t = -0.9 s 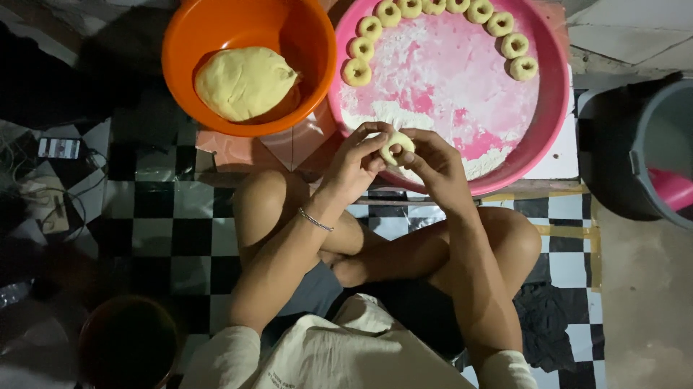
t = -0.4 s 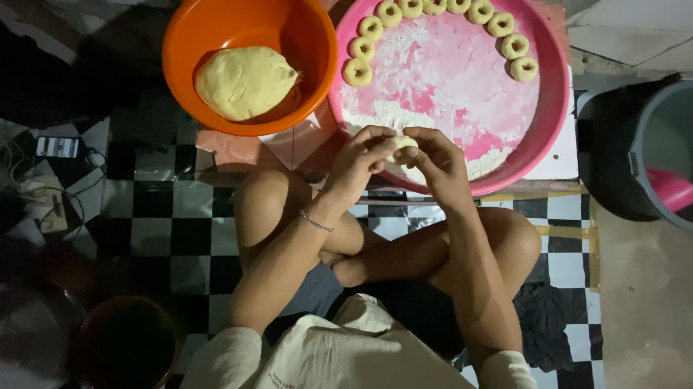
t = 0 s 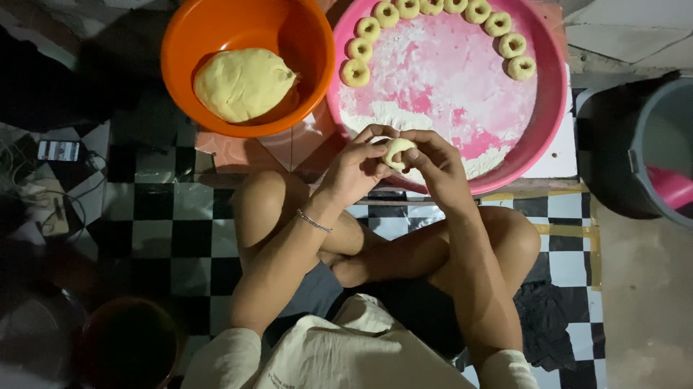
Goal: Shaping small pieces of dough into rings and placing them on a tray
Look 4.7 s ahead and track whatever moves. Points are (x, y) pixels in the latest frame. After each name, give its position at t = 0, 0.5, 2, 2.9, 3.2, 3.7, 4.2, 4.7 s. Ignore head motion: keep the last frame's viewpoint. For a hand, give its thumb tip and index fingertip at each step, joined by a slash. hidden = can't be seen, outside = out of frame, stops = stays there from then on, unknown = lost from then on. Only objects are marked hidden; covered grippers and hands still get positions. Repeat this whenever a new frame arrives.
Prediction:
small dough ring: (398, 153) (407, 155) (407, 152) (514, 96) (526, 94) (536, 86) (509, 103) (498, 113)
left hand: (383, 147)/(394, 130) (387, 160)/(397, 128) (382, 145)/(391, 129) (379, 144)/(381, 135) (382, 144)/(386, 137) (392, 156)/(398, 149) (333, 133)/(332, 129) (272, 96)/(267, 62)
right hand: (408, 149)/(401, 136) (412, 149)/(405, 134) (417, 146)/(412, 131) (525, 87)/(524, 73) (536, 84)/(538, 73) (551, 82)/(565, 73) (508, 76)/(514, 61) (304, 60)/(302, 52)

